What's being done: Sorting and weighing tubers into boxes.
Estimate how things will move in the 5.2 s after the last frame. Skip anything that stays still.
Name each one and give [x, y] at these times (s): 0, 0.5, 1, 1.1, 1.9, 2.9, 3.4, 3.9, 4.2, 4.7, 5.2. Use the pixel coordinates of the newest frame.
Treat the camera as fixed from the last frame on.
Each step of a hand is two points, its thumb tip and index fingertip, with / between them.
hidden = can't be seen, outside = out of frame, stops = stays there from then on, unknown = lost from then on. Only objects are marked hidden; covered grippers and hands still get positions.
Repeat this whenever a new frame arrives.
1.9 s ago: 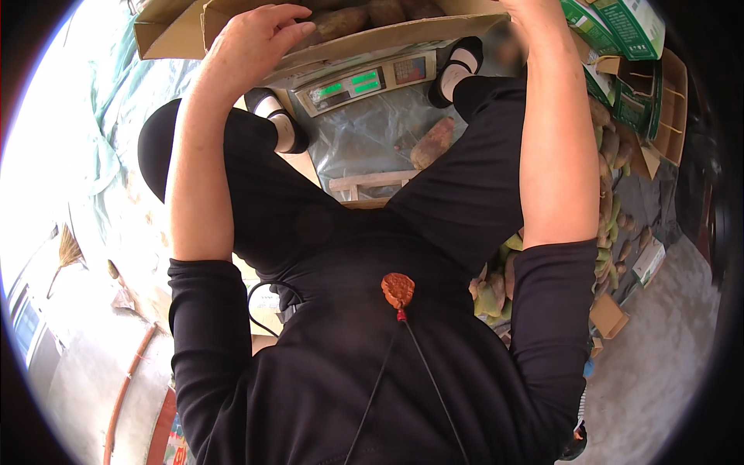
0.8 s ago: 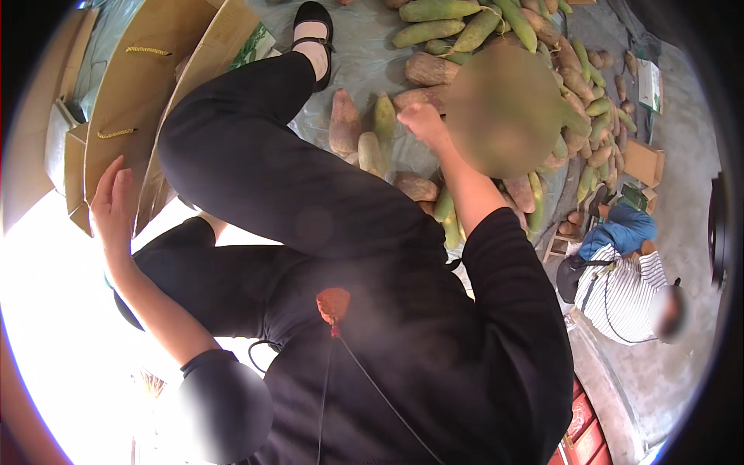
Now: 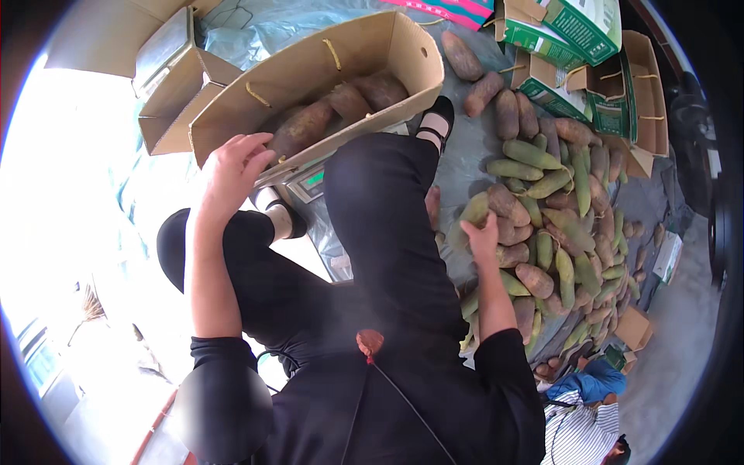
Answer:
green radish: [471, 217] [486, 8] [364, 114] stops
left hand: [267, 155]/[267, 139] [277, 159]/[274, 143] [272, 164]/[271, 143] [272, 163]/[271, 143] [268, 151]/[267, 131] [248, 137]/[250, 118] [234, 124]/[234, 111] [229, 119]/[231, 107] [222, 118]/[223, 108] [205, 115]/[206, 102] [220, 116]/[223, 104]
right hand: [461, 222]/[478, 211] [480, 41]/outside [356, 84]/[340, 42] [360, 65]/[357, 33] [575, 62]/[563, 63] [560, 5]/outside [495, 236]/[495, 237] [440, 260]/[445, 256] [443, 261]/[446, 259] [509, 284]/[509, 285] [519, 279]/[516, 283]

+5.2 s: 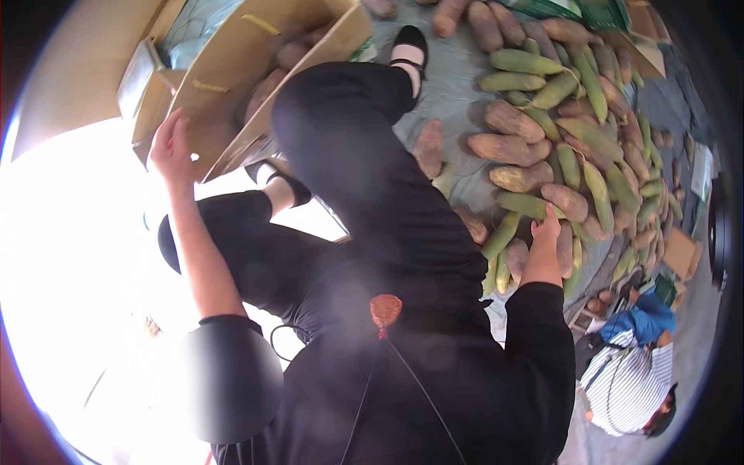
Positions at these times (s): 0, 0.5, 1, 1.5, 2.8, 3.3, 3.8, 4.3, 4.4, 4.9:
cardboard box with yellow rope handles: [250, 81] [250, 81] [250, 81] [250, 81] [237, 89] [241, 79] [237, 74] [137, 192] [139, 199] [219, 329]
green radish with yellowish tip: [525, 206] [527, 180] outside [256, 75] [276, 69] stops
left hand: [179, 122]/[179, 111] [176, 128]/[170, 116] [181, 134]/[163, 122] [179, 137]/[162, 123] [191, 154]/[178, 149] [200, 149]/[204, 155] [201, 146]/[204, 151] [156, 227]/[156, 227] [162, 218]/[163, 220] [236, 337]/[239, 342]
right hand: [547, 201]/[546, 207] [533, 168]/[551, 167] unknown

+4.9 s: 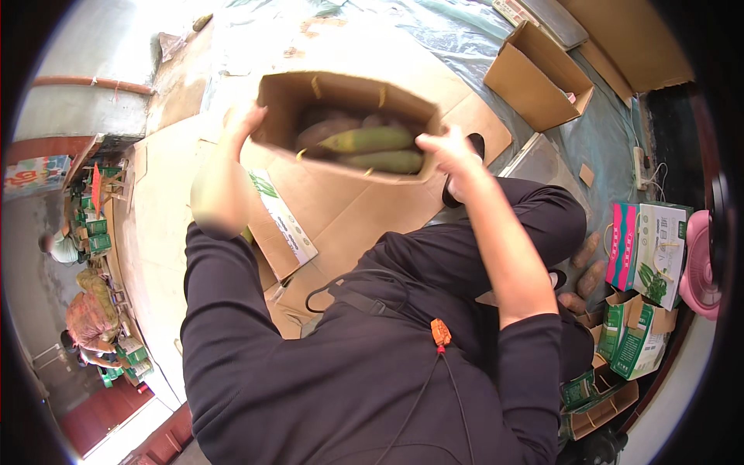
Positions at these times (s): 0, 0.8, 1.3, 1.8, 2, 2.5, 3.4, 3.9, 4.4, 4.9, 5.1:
cardboard box with yellow rope handles: [346, 126] [302, 186] [291, 197] [351, 265] [351, 265] hidden hidden hidden hidden hidden hidden
green and white cardboard box with rope handles: [601, 407] [601, 407] [601, 407] [601, 407] [601, 407] [601, 407] [604, 407] [598, 413] [554, 453] [559, 391] [560, 382]
left hand: [268, 109]/[254, 109] [354, 230]/[337, 221] [322, 220]/[319, 215] [350, 204]/[354, 197] [388, 212]/[397, 204] [555, 285]/[567, 289] [540, 213]/[549, 210] [538, 211]/[545, 208] [535, 213]/[545, 210] [535, 211]/[544, 208] [531, 205]/[540, 202]
right hand: [415, 138]/[442, 127] [554, 158]/[548, 142] [627, 341]/[630, 329] [474, 315]/[472, 318] [451, 315]/[448, 318] [464, 324]/[462, 326] [569, 403]/[574, 405] [571, 405]/[575, 411] [546, 440]/[555, 446] [538, 388]/[548, 385] [542, 403]/[545, 398]

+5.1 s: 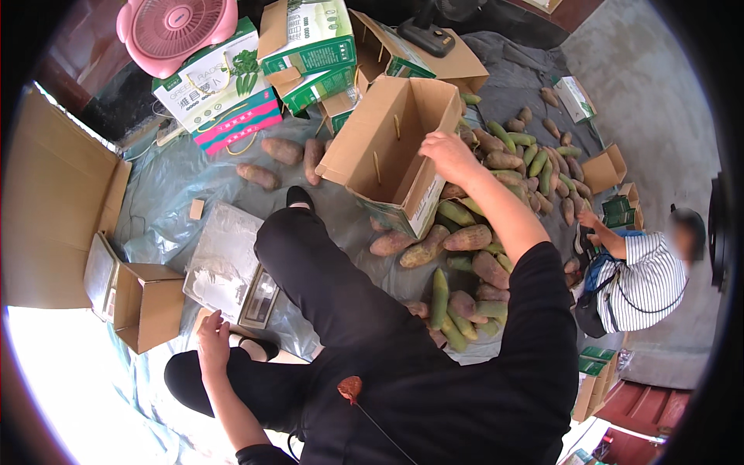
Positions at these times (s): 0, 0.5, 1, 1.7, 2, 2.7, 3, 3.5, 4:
green and white cardboard box with rope handles: [393, 151] [401, 144] [219, 149] [192, 260] [196, 258] [194, 261] [194, 257] [202, 251] [198, 258]
reddish-brown tuber: [393, 243] [393, 243] [393, 243] [393, 243] [393, 243] [393, 243] [395, 242] [393, 240] [347, 190]
left hand: [225, 325]/[220, 312] [224, 316]/[221, 304] [196, 311]/[182, 296] [201, 316]/[181, 300] [204, 312]/[185, 297] [206, 321]/[194, 302] [209, 310]/[205, 298] [215, 301]/[213, 288] [217, 307]/[216, 293]
right hand: [428, 159]/[422, 157] [437, 144]/[429, 139] [244, 170]/[230, 166] [203, 227]/[197, 219] [329, 170]/[327, 163] [419, 235]/[426, 238] [414, 226]/[423, 234] [407, 230]/[418, 233] [368, 184]/[381, 160]

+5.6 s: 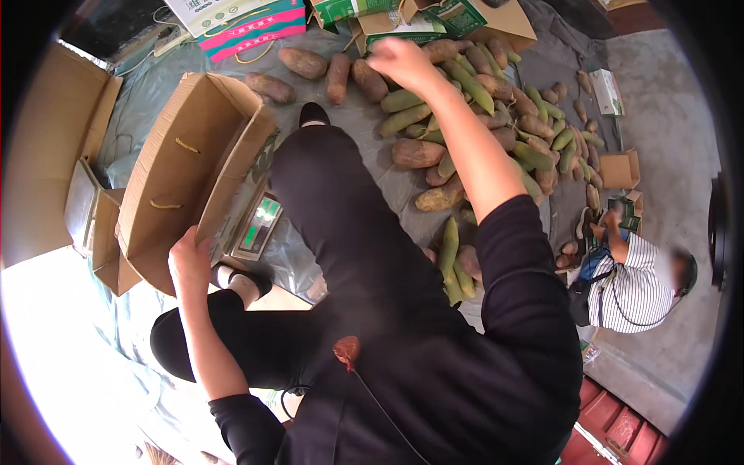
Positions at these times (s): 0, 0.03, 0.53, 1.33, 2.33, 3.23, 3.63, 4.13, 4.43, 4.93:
green and white cardboard box with rope handles: [192, 180] [194, 179] [194, 179] [189, 184] [180, 183] [196, 178] [193, 178] [204, 161] [187, 181] [180, 186]
curved green radish: [448, 164] [448, 164] [453, 151] [436, 132] [187, 203] hidden hidden [211, 189] stops
long green radish: [448, 246] [448, 246] [448, 246] [448, 246] [448, 246] [448, 246] [448, 246] [453, 249] [423, 240] [413, 177]
left hand: [206, 242]/[200, 229] [206, 241]/[200, 228] [201, 248]/[198, 235] [208, 248]/[210, 234] [211, 243]/[211, 230] [204, 242]/[201, 226] [200, 243]/[198, 231] [213, 231]/[210, 217] [208, 247]/[206, 231] [207, 267]/[204, 266]
right hand: [359, 64]/[361, 53] [385, 73]/[388, 66] [451, 164]/[456, 168] [438, 157]/[441, 156] [207, 168]/[203, 168] [416, 139]/[415, 123] [448, 228]/[456, 224] [448, 235]/[454, 229] [418, 236]/[424, 223] [418, 178]/[421, 156]

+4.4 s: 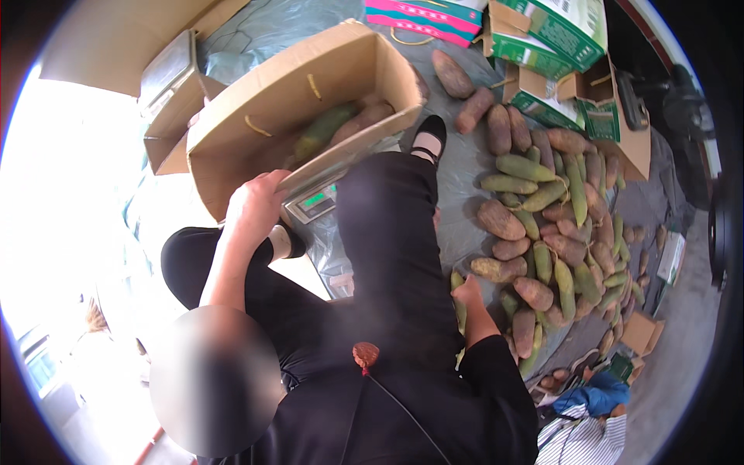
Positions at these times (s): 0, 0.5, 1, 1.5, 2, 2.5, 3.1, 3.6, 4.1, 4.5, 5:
green and white cardboard box with rope handles: [302, 119] [297, 118] [295, 122] [291, 133] [307, 123] [306, 121] [298, 120] [293, 121] [291, 121] [284, 125] [302, 122]
long green radish: [459, 296] [492, 244] [449, 70] [293, 135] [293, 135] [293, 135] [293, 135] [293, 135] [293, 135] hidden hidden
pale green radish: [443, 269] [443, 269] [443, 269] [443, 269] [443, 269] [443, 269] [437, 256] [470, 251] [486, 81] [293, 143] [298, 141]
left hand: [282, 192]/[288, 176] [268, 209]/[266, 205] [263, 208]/[267, 203] [264, 197]/[264, 195] [263, 194]/[261, 184] [264, 195]/[263, 186] [271, 201]/[270, 194] [274, 208]/[271, 201] [264, 207]/[266, 204] [266, 200]/[264, 195] [263, 200]/[266, 186]
right hand: [456, 289]/[467, 281] [495, 246]/[508, 228] [477, 79]/[499, 31] [325, 91]/[333, 73] [488, 228]/[494, 221] [436, 268]/[445, 261] [434, 262]/[443, 253] [477, 252]/[491, 235] [569, 125]/[606, 99] [330, 114]/[337, 78] [480, 195]/[485, 188]

